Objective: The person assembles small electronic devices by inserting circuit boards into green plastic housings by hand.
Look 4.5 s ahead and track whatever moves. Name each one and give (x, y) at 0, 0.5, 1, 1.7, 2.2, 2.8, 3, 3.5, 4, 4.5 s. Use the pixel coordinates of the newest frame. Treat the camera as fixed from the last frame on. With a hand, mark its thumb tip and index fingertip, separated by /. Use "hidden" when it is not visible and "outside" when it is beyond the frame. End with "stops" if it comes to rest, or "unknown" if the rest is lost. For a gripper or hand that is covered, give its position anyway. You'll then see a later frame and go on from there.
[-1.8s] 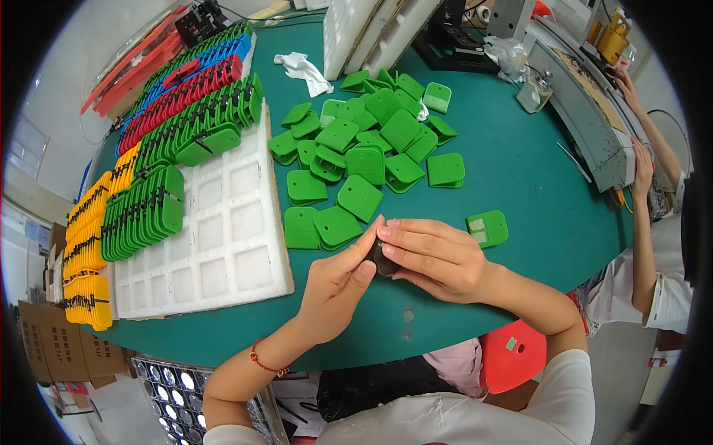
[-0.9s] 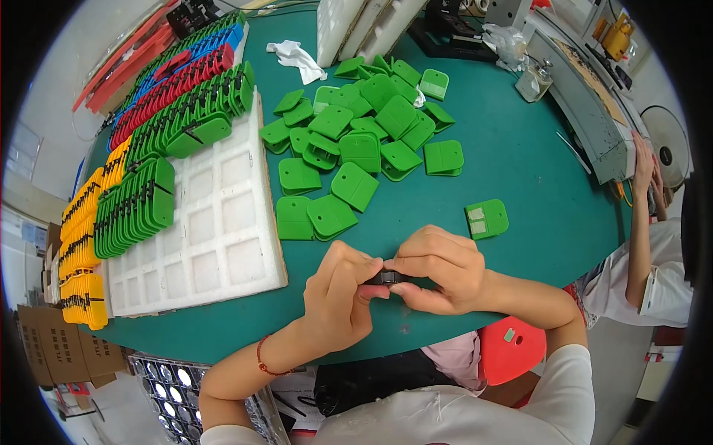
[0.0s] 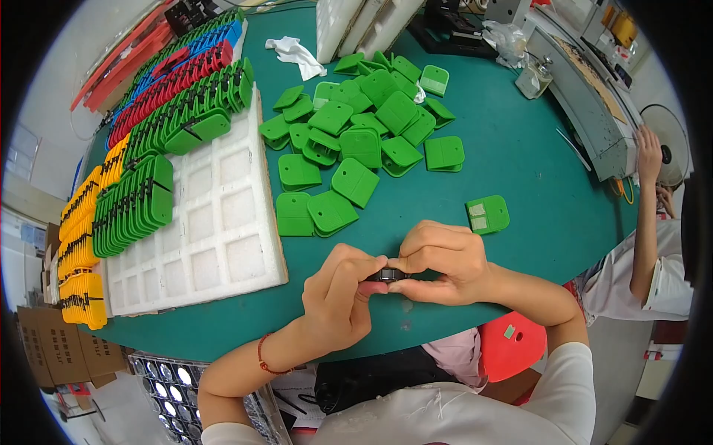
black watch case: (388, 275) (386, 274) (394, 259) (378, 249) (382, 239) (384, 227) (372, 222) (384, 257) (395, 267) (361, 245)
green plastic clip with pale pads: (487, 215) (487, 215) (487, 215) (475, 210) (467, 206) (421, 222) (399, 247) (378, 295) (383, 300) (350, 280)
green plastic clip: (444, 154) (444, 154) (444, 154) (444, 154) (444, 154) (444, 154) (443, 154) (433, 159) (410, 239) (379, 212)
left hand: (370, 274)/(382, 258) (393, 277)/(378, 267) (401, 274)/(386, 251) (376, 263)/(352, 260) (375, 249)/(365, 224) (372, 246)/(361, 226) (364, 233)/(358, 203) (398, 275)/(392, 232) (408, 287)/(393, 234) (370, 245)/(357, 202)
right hand: (395, 286)/(406, 271) (401, 281)/(399, 262) (406, 267)/(402, 241) (453, 208)/(471, 183) (470, 226)/(470, 188) (449, 216)/(437, 179) (449, 154)/(466, 144) (449, 171)/(446, 132) (413, 223)/(407, 208) (452, 200)/(436, 170)

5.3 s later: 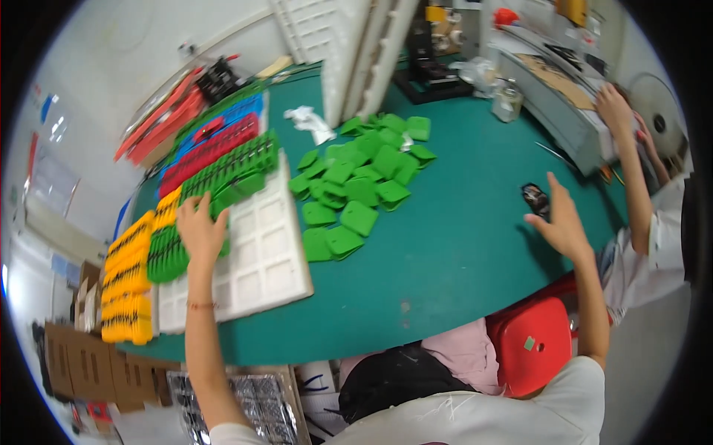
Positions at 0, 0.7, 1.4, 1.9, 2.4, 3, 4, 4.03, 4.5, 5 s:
green plastic clip: (280, 220) (223, 212) stops
black watch case: (536, 200) (384, 257) (392, 255) (394, 264) (395, 268) (397, 271) (409, 289) (409, 290) stops
left hand: (224, 215)/(210, 194) (356, 231)/(385, 235) (372, 249)/(382, 226) (376, 269)/(383, 228) (378, 270)/(380, 231) (388, 272)/(385, 232) (386, 284)/(388, 267) (386, 285)/(389, 267) (394, 289)/(389, 273) (396, 290)/(389, 273)
right hand: (532, 217)/(551, 176) (397, 274)/(378, 230) (406, 258)/(393, 233) (403, 271)/(386, 247) (404, 273)/(387, 251) (403, 278)/(389, 255) (402, 286)/(402, 266) (402, 287)/(402, 266) (405, 282)/(400, 266) (406, 281)/(400, 267)

